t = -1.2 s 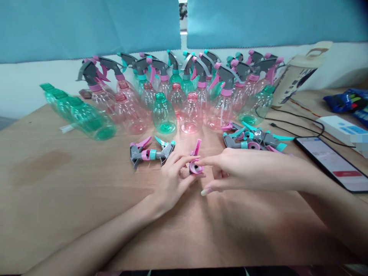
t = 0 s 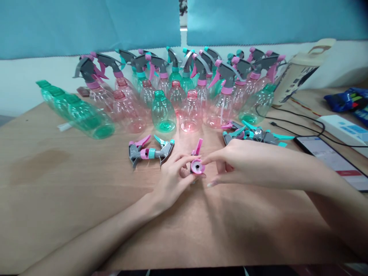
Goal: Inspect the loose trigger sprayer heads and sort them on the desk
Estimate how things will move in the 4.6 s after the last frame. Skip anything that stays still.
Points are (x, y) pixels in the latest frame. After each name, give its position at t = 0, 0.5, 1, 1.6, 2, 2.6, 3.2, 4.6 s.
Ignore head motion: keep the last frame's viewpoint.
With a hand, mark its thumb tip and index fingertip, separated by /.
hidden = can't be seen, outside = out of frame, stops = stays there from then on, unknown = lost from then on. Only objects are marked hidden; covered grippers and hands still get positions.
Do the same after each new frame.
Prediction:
pink and grey trigger sprayer head: (196, 164) (196, 165) (197, 165) (197, 166) (197, 167) (199, 171) (195, 164) (196, 165)
small white gasket ring: (197, 166) (197, 167) (198, 168) (198, 168) hidden hidden (196, 152) (197, 166)
left hand: (198, 173)/(202, 162) (199, 174)/(202, 162) (199, 174)/(203, 163) (199, 174)/(202, 164) (201, 174)/(202, 168) (205, 177)/(204, 173) (199, 171)/(198, 162) (199, 174)/(201, 162)
right hand: (214, 182)/(217, 185) (203, 177)/(206, 182) (203, 170)/(197, 170) (203, 173)/(201, 171) (202, 174)/(199, 173) (203, 167)/(209, 178) (198, 157)/(202, 156) (196, 151)/(206, 148)

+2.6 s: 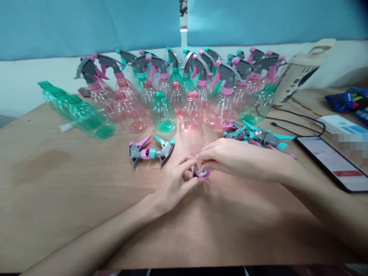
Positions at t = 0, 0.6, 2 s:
pink and grey trigger sprayer head: (199, 171) (195, 164) (196, 164)
small white gasket ring: hidden (196, 152) (197, 166)
left hand: (205, 177)/(204, 172) (199, 171)/(199, 162) (199, 174)/(201, 162)
right hand: (203, 167)/(210, 178) (198, 157)/(202, 155) (196, 151)/(206, 147)

